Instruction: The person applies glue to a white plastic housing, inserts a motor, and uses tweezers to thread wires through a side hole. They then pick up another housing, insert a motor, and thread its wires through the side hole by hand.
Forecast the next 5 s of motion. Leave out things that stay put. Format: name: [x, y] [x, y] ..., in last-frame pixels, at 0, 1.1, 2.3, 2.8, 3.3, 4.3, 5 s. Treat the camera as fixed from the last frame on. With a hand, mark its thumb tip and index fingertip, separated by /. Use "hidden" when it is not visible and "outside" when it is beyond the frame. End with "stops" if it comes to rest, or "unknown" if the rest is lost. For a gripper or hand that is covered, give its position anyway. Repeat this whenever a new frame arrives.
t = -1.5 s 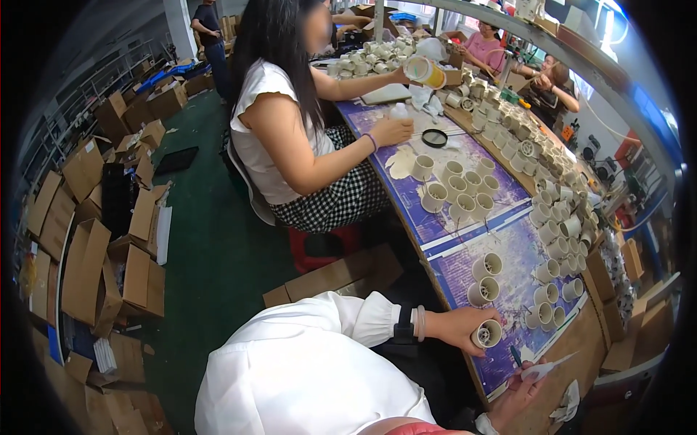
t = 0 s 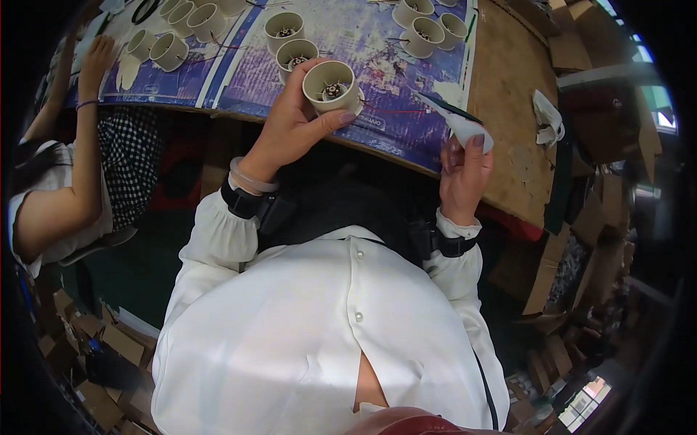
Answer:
small glue bottle with long nozzle: [468, 130] [453, 141] [461, 159] [468, 161] [469, 162] [467, 168] [497, 155]
white plastic motor housing: [332, 89] [327, 84] [351, 105] stops
left hand: [345, 115]/[334, 65] [340, 108]/[325, 60] [365, 144]/[352, 78] [365, 145]/[357, 81] [366, 145]/[357, 83] stops
right hand: [475, 135]/[464, 122] [447, 142]/[455, 130] [450, 165]/[466, 148] [455, 167]/[471, 148] [451, 170]/[473, 148] [447, 172]/[471, 154] [502, 162]/[498, 146]

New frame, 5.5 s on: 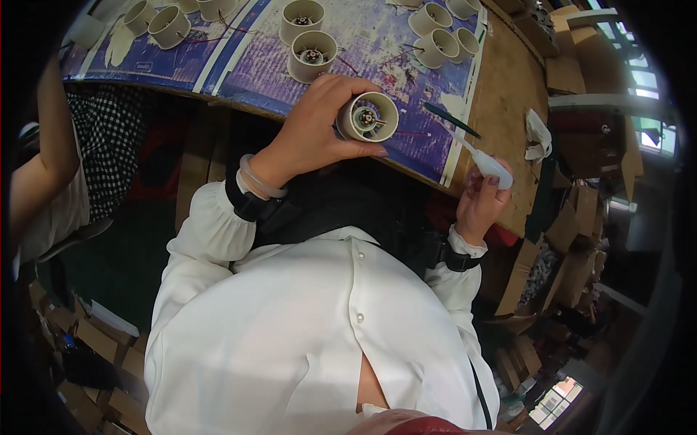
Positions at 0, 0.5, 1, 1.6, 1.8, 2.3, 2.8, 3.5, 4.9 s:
small glue bottle with long nozzle: [490, 169] [482, 171] [467, 169] [464, 169] [464, 171] [462, 174] [461, 171] [484, 163] [458, 153]
white plastic motor housing: [369, 117] [350, 100] [350, 102] [357, 108] [360, 110] [365, 114] [361, 111] [204, 51] [204, 48]
white plastic motor housing: [313, 57] [313, 57] [313, 57] [313, 57] [313, 57] [313, 57] [313, 57] [313, 57] [336, 79]
left hand: [380, 154]/[377, 93] [371, 141]/[360, 78] [367, 141]/[356, 79] unknown
right hand: [496, 175]/[492, 158] [485, 178]/[484, 161] [463, 174]/[468, 159] [460, 173]/[465, 158] [458, 175]/[465, 159] [455, 178]/[467, 162] [454, 178]/[467, 162] [491, 170]/[485, 151] [456, 158]/[457, 143]

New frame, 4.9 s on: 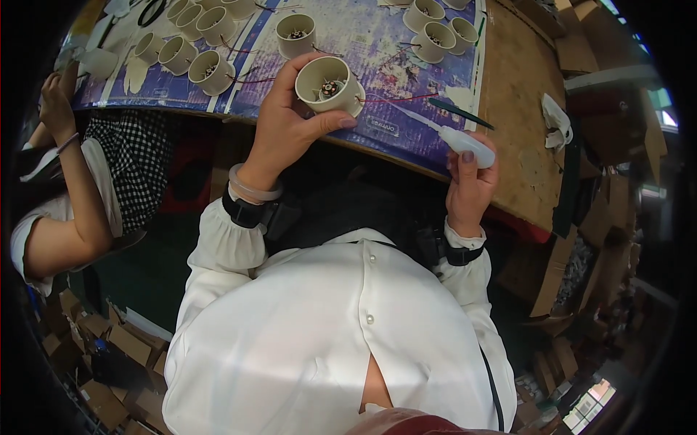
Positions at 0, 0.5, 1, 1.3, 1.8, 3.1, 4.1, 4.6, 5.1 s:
small glue bottle with long nozzle: [466, 146] [460, 147] [458, 150] [458, 149] [456, 151] [458, 161] [491, 138] [478, 145] [469, 138]
white plastic motor housing: [329, 87] [331, 90] [339, 98] [337, 98] [336, 97] [338, 101] [241, 72] stops
white plastic motor housing: [296, 35] [296, 35] [296, 35] [296, 35] [296, 35] [296, 35] [296, 35] [343, 72] [339, 67]
left hand: [351, 123]/[327, 61] [356, 128]/[328, 63] [368, 135]/[337, 72] [369, 134]/[336, 75] [372, 133]/[332, 79] [371, 134]/[335, 82] [269, 74]/[243, 32] [346, 88]/[343, 39] [359, 97]/[340, 32]
right hand: [464, 151]/[465, 135] [456, 151]/[461, 133] [452, 154]/[460, 139] [452, 154]/[460, 138] [450, 156]/[460, 140] [444, 167]/[459, 150] [496, 146]/[488, 124] [480, 153]/[476, 132] [469, 142]/[465, 124]

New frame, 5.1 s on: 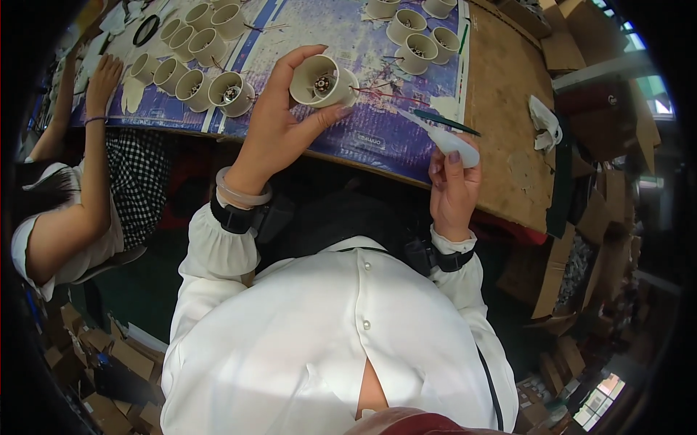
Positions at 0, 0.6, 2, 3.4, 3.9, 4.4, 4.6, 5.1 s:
small glue bottle with long nozzle: [453, 146] [445, 145] [453, 155] [455, 162] [456, 163] [455, 162] [457, 160] [494, 139]
white plastic motor housing: [323, 85] [320, 89] [330, 104] [328, 109] [331, 110] [330, 110] [327, 108] [295, 118]
left hand: [343, 113]/[323, 51] [344, 120]/[318, 56] [355, 134]/[339, 69] [354, 138]/[343, 77] [352, 141]/[345, 79] [351, 139]/[346, 79] [349, 138]/[341, 78] [317, 141]/[302, 87]
right hand: [453, 150]/[450, 133] [439, 149]/[443, 132] [443, 161]/[457, 144] [439, 170]/[459, 153] [441, 171]/[460, 152] [440, 170]/[459, 151] [443, 169]/[460, 151] [507, 145]/[483, 130]

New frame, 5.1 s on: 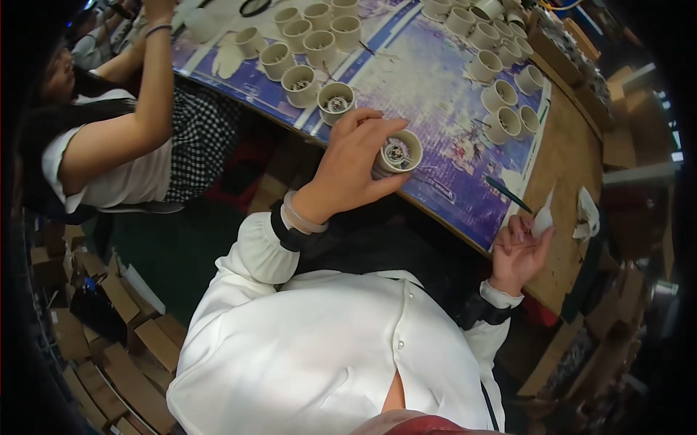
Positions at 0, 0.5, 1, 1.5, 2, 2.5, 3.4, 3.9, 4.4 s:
small glue bottle with long nozzle: [542, 220] [535, 207] [533, 214] [536, 226] [566, 239] [559, 231] [562, 236] stops
white plastic motor housing: [337, 103] [337, 103] [337, 103] [359, 54] [356, 51] stops
white plastic motor housing: [397, 153] [358, 119] [376, 81] stops
left hand: [398, 177]/[404, 125] [360, 136]/[355, 91] [354, 100]/[341, 57] [359, 61]/[360, 36] [377, 91]/[389, 65] [487, 125]/[496, 86] [493, 71]/[488, 48] [477, 10]/outside [486, 14]/[478, 10]
right hand: [551, 227]/[535, 210] [542, 216]/[529, 199] [538, 220]/[524, 206] [543, 236]/[529, 210] [559, 245]/[564, 226] [545, 219]/[557, 212] [529, 242]/[549, 233] [518, 239]/[530, 227] [520, 239]/[527, 228]

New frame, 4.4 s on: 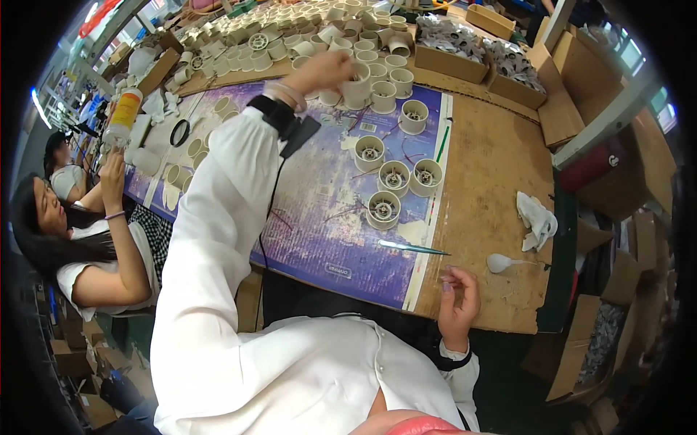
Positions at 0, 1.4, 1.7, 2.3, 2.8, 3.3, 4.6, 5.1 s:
white plastic motor housing: [356, 84] [348, 143] [346, 174] stops
white plastic motor housing: [382, 210] [382, 210] [382, 210] [358, 255] [349, 261] [327, 252] [295, 247] [291, 246]
left hand: [351, 66]/[348, 63] [369, 115]/[362, 104] [343, 134]/[341, 119] [323, 254]/[331, 237] [328, 257]/[335, 237] [318, 248]/[329, 213] [294, 223]/[324, 231] [287, 220]/[323, 226]
right hand: [446, 283]/[451, 270] [442, 279]/[446, 267] [433, 275]/[440, 261] [365, 269]/[373, 250] [358, 262]/[365, 229] [327, 261]/[339, 231] [322, 257]/[316, 259] [317, 265]/[310, 264]

